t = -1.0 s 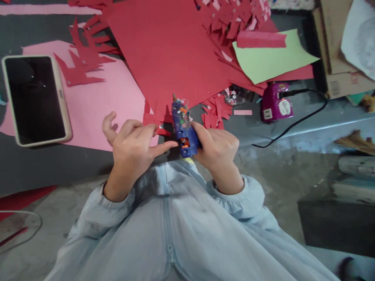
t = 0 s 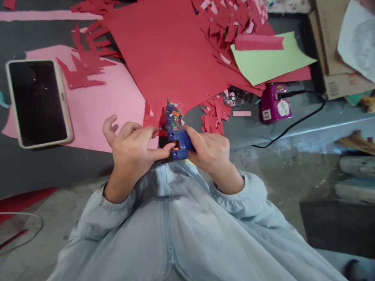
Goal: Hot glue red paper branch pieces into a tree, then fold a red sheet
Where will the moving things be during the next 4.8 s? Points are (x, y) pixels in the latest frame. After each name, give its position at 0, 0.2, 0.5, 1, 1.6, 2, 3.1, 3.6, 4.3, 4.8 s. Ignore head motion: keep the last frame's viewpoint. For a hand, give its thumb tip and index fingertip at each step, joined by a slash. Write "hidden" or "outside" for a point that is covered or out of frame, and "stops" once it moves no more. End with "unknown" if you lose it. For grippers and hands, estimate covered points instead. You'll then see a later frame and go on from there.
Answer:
blue hot glue gun: (177, 133) (176, 133) (176, 134) (206, 128) (214, 142) (199, 147) (197, 145) (201, 146) (234, 136) (226, 137)
left hand: (172, 140)/(157, 138) (172, 141)/(156, 136) (172, 140)/(157, 137) (170, 138)/(159, 132) (164, 131)/(159, 134) (160, 128)/(156, 135) (159, 129)/(156, 138) (158, 129)/(155, 137) (156, 133)/(159, 138) (156, 138)/(164, 139)
right hand: (186, 141)/(179, 127) (185, 142)/(178, 127) (183, 145)/(177, 127) (201, 138)/(203, 127) (202, 153)/(209, 155) (191, 158)/(203, 165) (190, 156)/(202, 162) (192, 157)/(205, 163) (212, 143)/(217, 145) (206, 144)/(209, 143)

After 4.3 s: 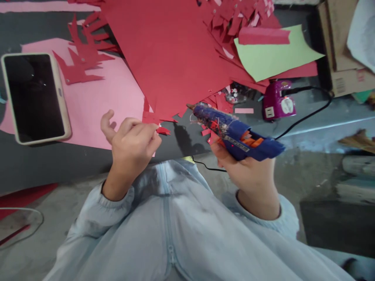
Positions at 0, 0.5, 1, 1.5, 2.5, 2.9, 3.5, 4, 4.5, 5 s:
blue hot glue gun: (234, 133) (227, 135) (223, 136) (222, 136) (229, 130) (231, 131) (226, 131) (212, 136) (209, 131) (214, 128)
left hand: (155, 130)/(158, 135) (155, 136)/(163, 136) (156, 139)/(165, 137) (159, 143)/(167, 134) (159, 135)/(161, 121) (171, 136)/(173, 127) (171, 135)/(172, 124) (168, 132)/(169, 120) (165, 132)/(167, 121) (164, 133)/(169, 119)
right hand: (211, 141)/(217, 142) (206, 142)/(209, 141) (205, 144)/(210, 141) (207, 146)/(210, 146) (212, 143)/(214, 141) (215, 143)/(216, 141) (213, 143)/(213, 140) (204, 145)/(209, 151) (200, 143)/(216, 157) (202, 139)/(225, 155)

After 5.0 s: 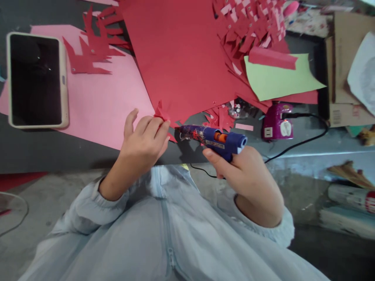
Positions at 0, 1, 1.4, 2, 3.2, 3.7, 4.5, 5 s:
blue hot glue gun: (213, 140) (198, 137) (185, 138) (181, 138) (211, 138) (207, 135) (205, 130) (211, 130)
left hand: (164, 137)/(170, 123) (179, 146)/(170, 123) (183, 156)/(172, 123) (181, 153)/(169, 124) (175, 145)/(171, 121) stops
right hand: (201, 149)/(220, 168) (203, 147)/(203, 139) (192, 147)/(192, 136) (185, 152)/(184, 134) (201, 149)/(208, 161) (198, 146)/(211, 161) (196, 142)/(217, 158) (198, 141)/(217, 158)

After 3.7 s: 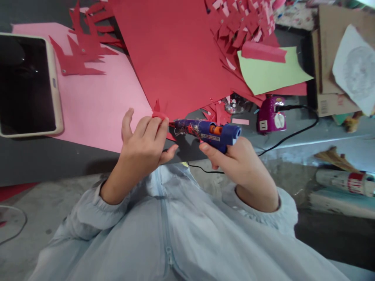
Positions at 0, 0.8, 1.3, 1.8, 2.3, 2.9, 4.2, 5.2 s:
blue hot glue gun: (207, 133) (206, 127) (211, 128) (213, 128) (214, 129) (202, 132) (179, 136) (212, 132)
left hand: (174, 146)/(171, 121) (174, 144)/(169, 121) (173, 143)/(169, 121) (172, 142)/(169, 121) (172, 142)/(168, 121) (175, 144)/(170, 121) (182, 151)/(168, 122) (180, 148)/(168, 120)
right hand: (199, 144)/(212, 158) (197, 140)/(218, 155) (199, 140)/(218, 155) (199, 140)/(217, 154) (202, 141)/(214, 153) (203, 142)/(205, 131) (193, 145)/(184, 131) (204, 143)/(209, 153)

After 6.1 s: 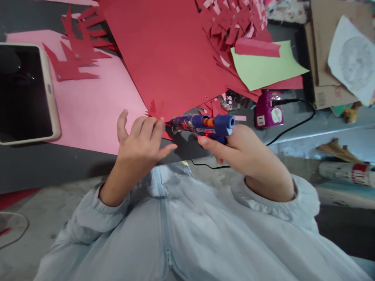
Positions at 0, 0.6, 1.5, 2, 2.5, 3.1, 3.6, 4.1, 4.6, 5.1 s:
blue hot glue gun: (204, 126) (214, 127) (205, 125) (207, 125) (214, 131) (212, 127) (249, 129) (251, 132) (250, 133) (254, 135)
left hand: (177, 147)/(166, 120) (176, 146)/(166, 121) (178, 148)/(167, 121) (178, 148)/(166, 120) (176, 147)/(164, 120) (178, 147)/(165, 122) (171, 142)/(169, 123) (171, 143)/(173, 125) (183, 152)/(175, 122) (180, 150)/(180, 126)
right hand: (196, 137)/(210, 150) (204, 139)/(220, 150) (196, 138)/(210, 147) (201, 138)/(214, 148) (204, 141)/(210, 143) (203, 141)/(218, 149) (234, 143)/(254, 165) (237, 145)/(242, 161) (238, 146)/(257, 162) (242, 147)/(235, 153)

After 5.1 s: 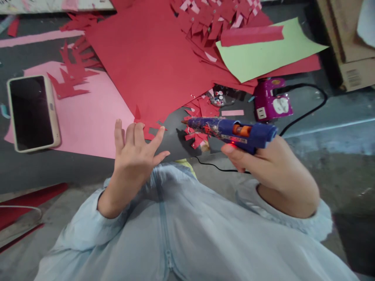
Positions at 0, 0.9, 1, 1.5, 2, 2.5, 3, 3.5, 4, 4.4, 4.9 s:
blue hot glue gun: (232, 133) (234, 140) (235, 142) (248, 145) (217, 146) (190, 160) (187, 167) (188, 169) (214, 155) (224, 156) (226, 154)
red paper branch cutout: (146, 127) (151, 130) (152, 130) (147, 139) (154, 146) stops
left hand: (167, 152)/(164, 129) (157, 138)/(143, 121) (152, 137)/(145, 118) (133, 132)/(138, 111) (149, 126)/(154, 103) (190, 178)/(158, 205) (189, 193)/(159, 228) (190, 196)/(161, 231) (153, 171)/(136, 201) (165, 152)/(155, 143) (169, 148)/(157, 138)
right hand: (218, 146)/(219, 152) (218, 152)/(214, 151) (219, 154)/(215, 153) (226, 159)/(223, 157) (199, 158)/(198, 156) (190, 172)/(186, 159) (191, 178)/(184, 163) (194, 180)/(183, 166) (197, 167)/(199, 159) (206, 170)/(202, 164) (210, 169)/(206, 164)

